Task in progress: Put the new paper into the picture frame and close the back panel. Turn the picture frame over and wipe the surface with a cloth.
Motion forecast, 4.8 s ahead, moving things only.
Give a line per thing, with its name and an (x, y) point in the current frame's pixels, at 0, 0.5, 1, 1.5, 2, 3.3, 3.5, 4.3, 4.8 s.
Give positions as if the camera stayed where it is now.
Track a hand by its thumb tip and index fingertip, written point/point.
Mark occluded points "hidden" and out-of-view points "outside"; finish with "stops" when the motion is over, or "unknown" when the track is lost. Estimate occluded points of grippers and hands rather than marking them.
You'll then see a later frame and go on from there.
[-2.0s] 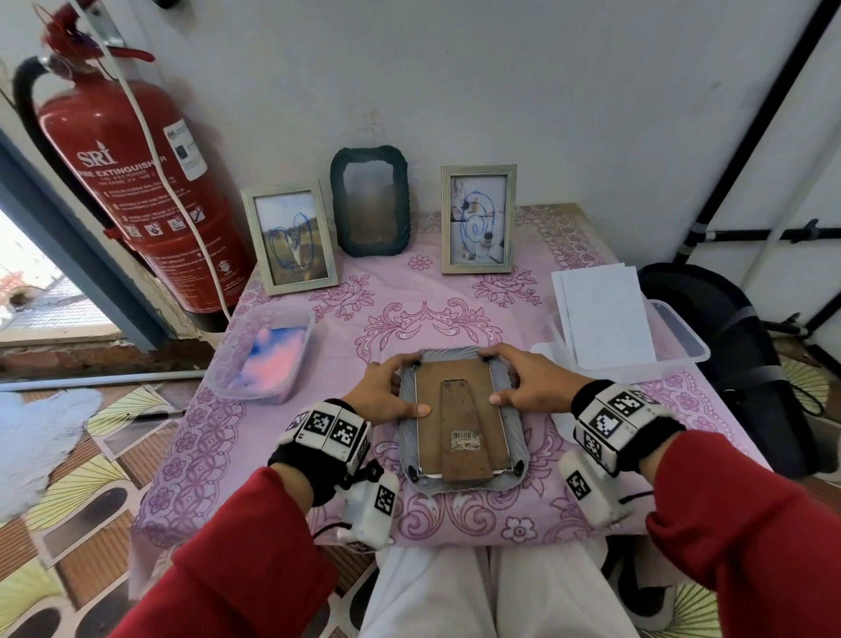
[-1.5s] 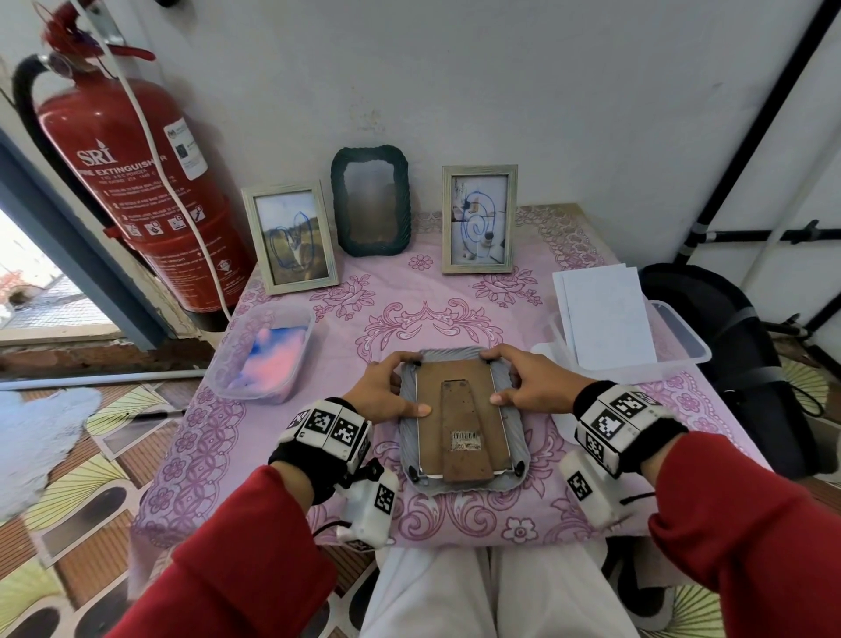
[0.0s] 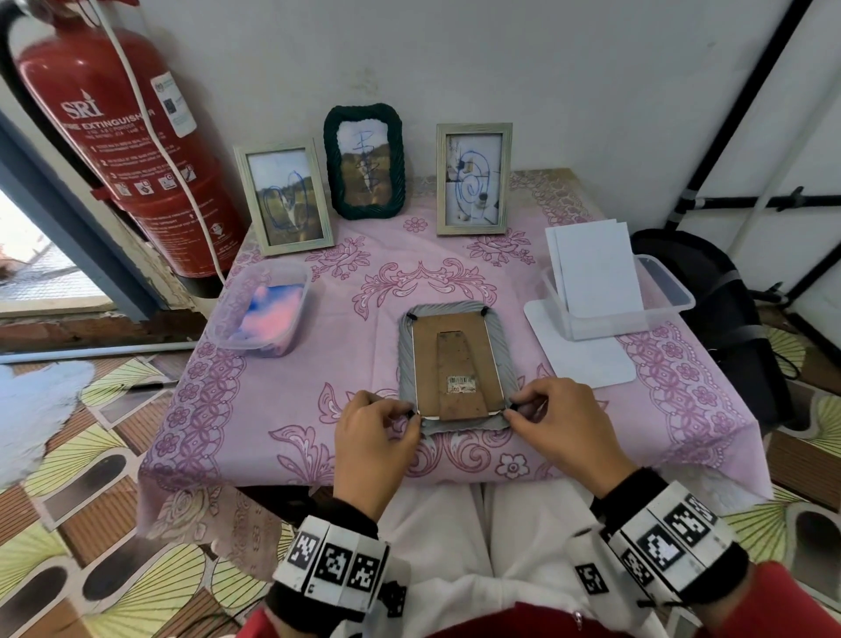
gray picture frame with ribbed border: (456, 367) (456, 368) (455, 367) (455, 367) (455, 367) (465, 289) (466, 253) (467, 249) (443, 296)
left hand: (417, 413)/(414, 404) (417, 416)/(409, 403) (418, 417)/(418, 416) (415, 413)/(416, 405) (416, 415)/(414, 410) (435, 350)/(423, 332) (456, 329)/(441, 315) (412, 278)/(390, 239) (396, 295)/(379, 263)
right hand: (504, 411)/(508, 405) (504, 411)/(512, 405) (507, 415)/(503, 405) (507, 415)/(499, 395) (507, 414)/(502, 398) (456, 300)/(448, 270) (455, 241)/(454, 223) (516, 213)/(515, 201) (477, 303)/(492, 251)

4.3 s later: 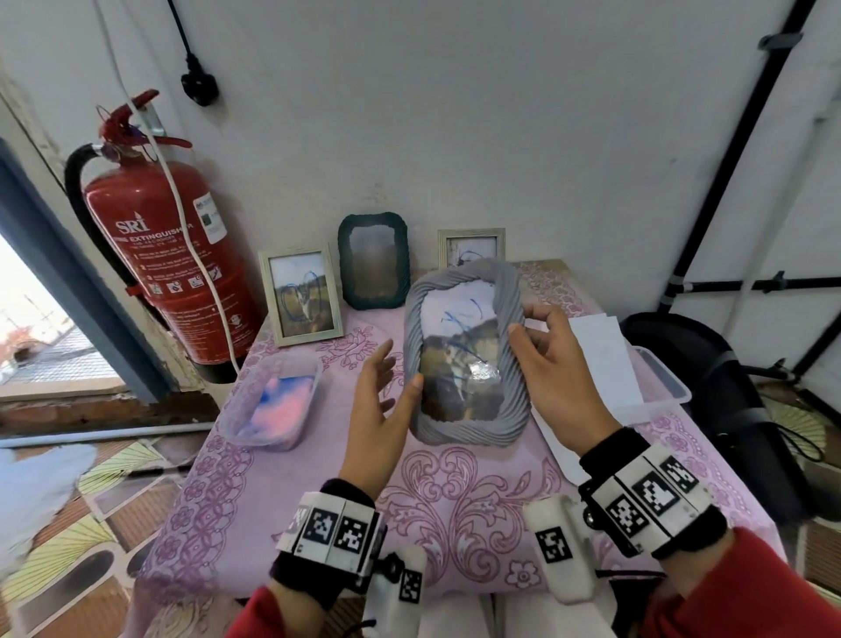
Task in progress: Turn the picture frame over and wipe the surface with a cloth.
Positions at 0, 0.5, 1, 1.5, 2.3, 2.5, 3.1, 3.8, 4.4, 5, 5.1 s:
gray picture frame with ribbed border: (467, 353) (446, 393) (439, 431) (440, 444) stops
pink and blue cloth: (277, 406) (277, 406) (277, 406) (277, 406) (277, 406) (289, 406) (292, 398) (405, 383) (444, 431) (433, 432) (429, 435)
left hand: (416, 379)/(396, 341) (402, 393)/(386, 361) (401, 426)/(385, 397) (405, 439)/(381, 412) (286, 402)/(290, 381) (294, 418)/(296, 393) (287, 407)/(293, 392) (402, 390)/(401, 365) (447, 463)/(442, 403) (419, 496)/(395, 401) (415, 495)/(395, 399)
right hand: (509, 323)/(508, 310) (479, 400)/(490, 351) (467, 444)/(484, 394) (469, 455)/(485, 407) (473, 455)/(473, 408) (472, 455)/(472, 405) (472, 454)/(470, 404) (472, 454)/(472, 403) (472, 454)/(472, 402) (453, 414)/(455, 377) (420, 436)/(417, 390)

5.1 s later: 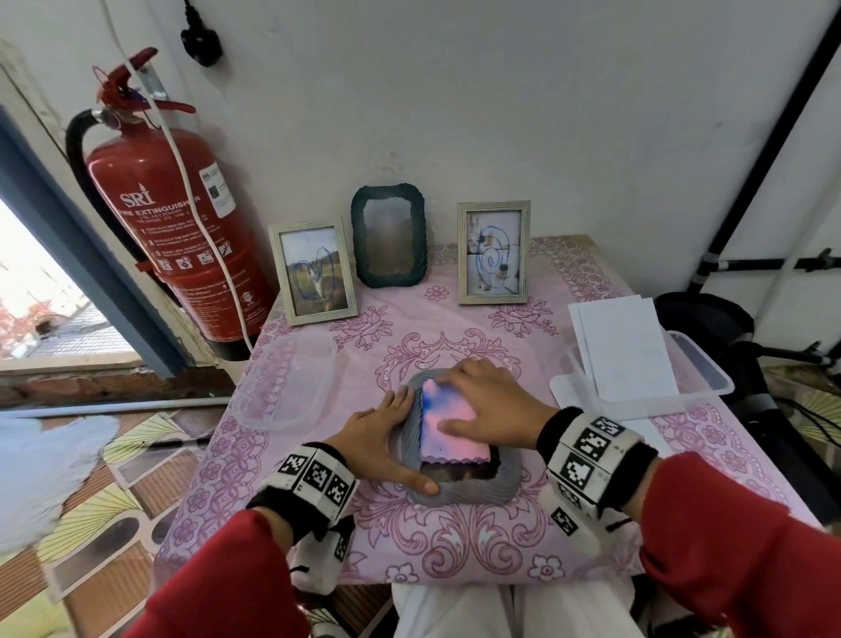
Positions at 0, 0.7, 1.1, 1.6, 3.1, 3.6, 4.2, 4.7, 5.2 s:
pink and blue cloth: (449, 424) (437, 422) (465, 457) (447, 396) (449, 446) (472, 414) (436, 408) (481, 457) (456, 389)
right hand: (439, 424)/(435, 375) (436, 426)/(430, 425) (467, 465)/(456, 464) (460, 396)/(460, 401) (452, 452)/(443, 456) (471, 419)/(469, 410) (439, 423)/(436, 423) (500, 457)/(479, 466) (457, 387)/(451, 389)

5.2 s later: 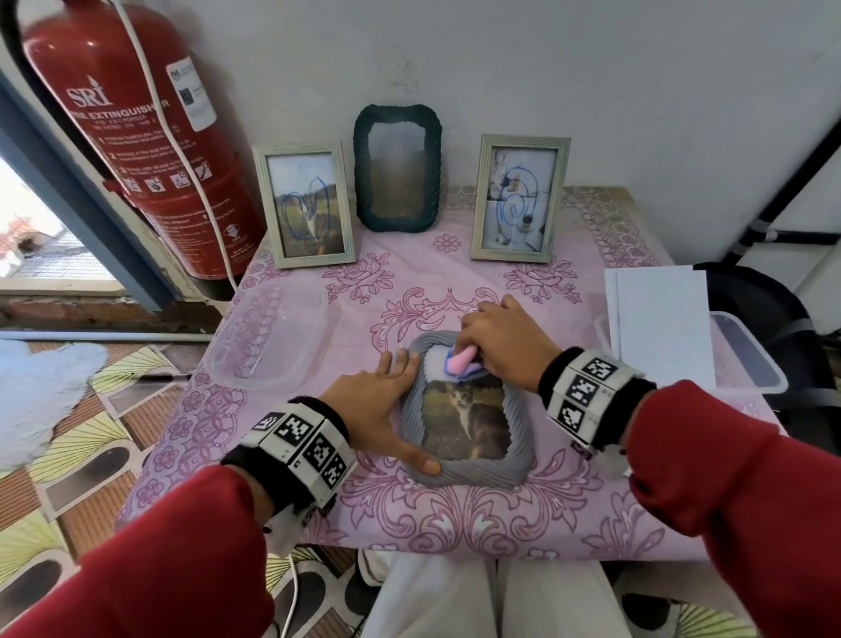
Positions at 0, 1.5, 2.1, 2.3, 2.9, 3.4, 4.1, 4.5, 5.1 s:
pink and blue cloth: (463, 362) (468, 370) (480, 367) (485, 373) (476, 385) (448, 384) (270, 286) (272, 324) (277, 342)
left hand: (432, 467)/(424, 349) (435, 469)/(417, 351) (447, 456)/(448, 383) (476, 409)/(459, 380) (441, 373)/(452, 353) (428, 370)/(426, 332) (266, 301)/(266, 263) (255, 322)/(272, 297) (263, 345)/(280, 312)
right hand: (463, 356)/(455, 357) (476, 378)/(452, 352) (482, 360)/(503, 352) (491, 360)/(504, 342) (501, 347)/(514, 332) (497, 366)/(509, 341) (488, 404)/(506, 347) stops

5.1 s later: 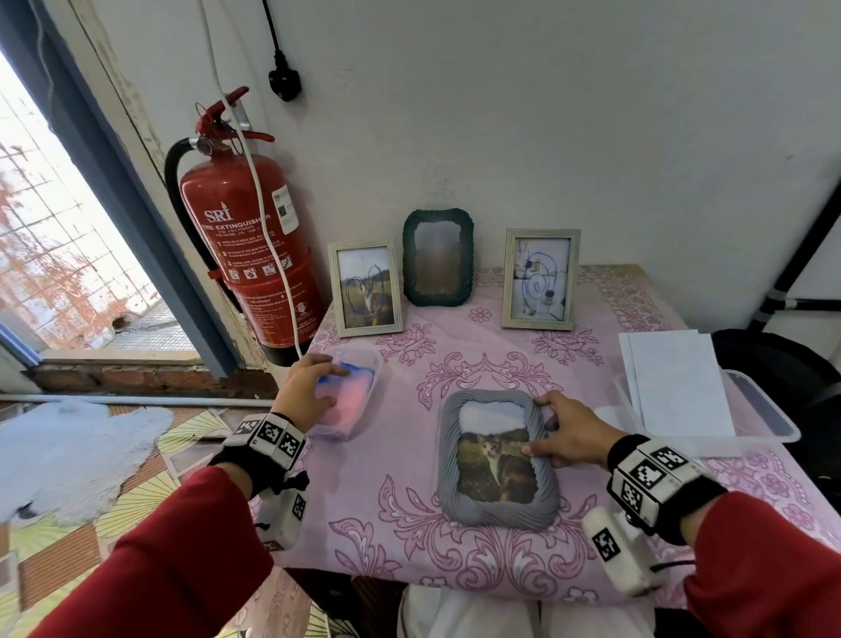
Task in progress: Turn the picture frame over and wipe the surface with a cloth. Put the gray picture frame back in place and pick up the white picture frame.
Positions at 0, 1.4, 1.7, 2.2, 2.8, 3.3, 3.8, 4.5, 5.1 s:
gray picture frame with ribbed border: (495, 458) (496, 457) (498, 453) (502, 446) (544, 418) (599, 382) (661, 332) (692, 200) (629, 232)
left hand: (330, 398)/(345, 371) (468, 442)/(441, 408) (468, 442)/(442, 416) (476, 433)/(456, 397) (504, 407)/(486, 366) (555, 378)/(533, 328) (603, 341)/(587, 288) (637, 183)/(635, 147) (608, 196)/(592, 191)
right hand: (526, 453)/(536, 405) (524, 451)/(534, 403) (525, 447)/(533, 402) (530, 441)/(541, 394) (583, 387)/(597, 342) (652, 338)/(655, 314) (728, 286)/(733, 268) (741, 163)/(756, 146) (659, 210)/(673, 197)

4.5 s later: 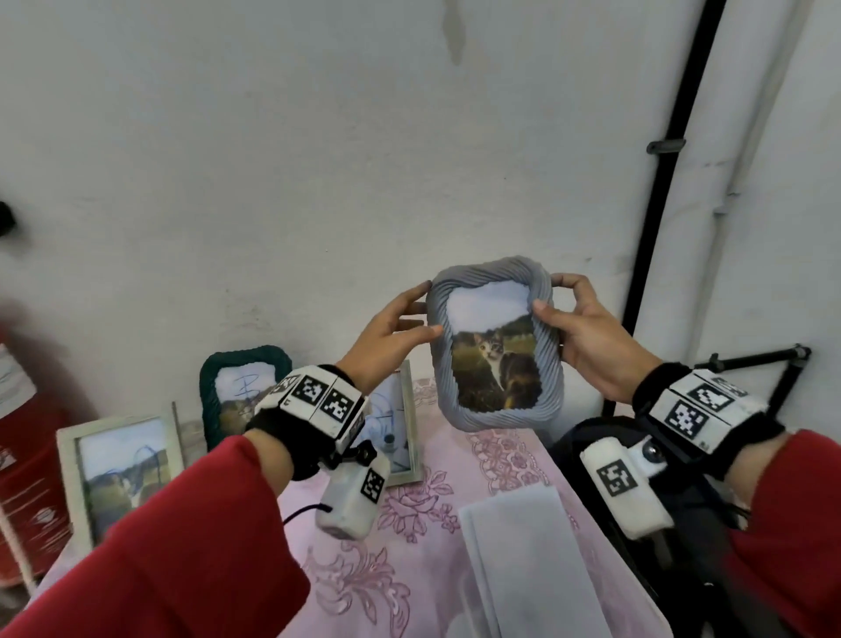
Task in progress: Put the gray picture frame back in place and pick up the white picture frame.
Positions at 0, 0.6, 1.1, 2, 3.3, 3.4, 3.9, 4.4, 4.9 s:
gray picture frame with ribbed border: (494, 345) (462, 356) (462, 371) (465, 374) (469, 362) stops
white wooden picture frame with spiral scribble: (389, 424) (389, 424) (389, 424) (389, 424) (374, 426) (373, 425) (355, 425) (278, 467) outside
left hand: (438, 324)/(432, 281) (434, 316)/(422, 307) (434, 310)/(432, 326) (424, 311)/(418, 311) (348, 417)/(329, 379) (344, 421)/(328, 382) (322, 418)/(307, 370) (226, 443)/(217, 381) (190, 623)/(187, 530)
right hand: (533, 299)/(543, 280) (486, 325)/(496, 312) (487, 341)/(495, 331) (497, 335)/(520, 318) (404, 408)/(414, 403) (402, 409)/(412, 408) (389, 403)/(405, 395) (338, 419)/(356, 400) (375, 557)/(365, 521)

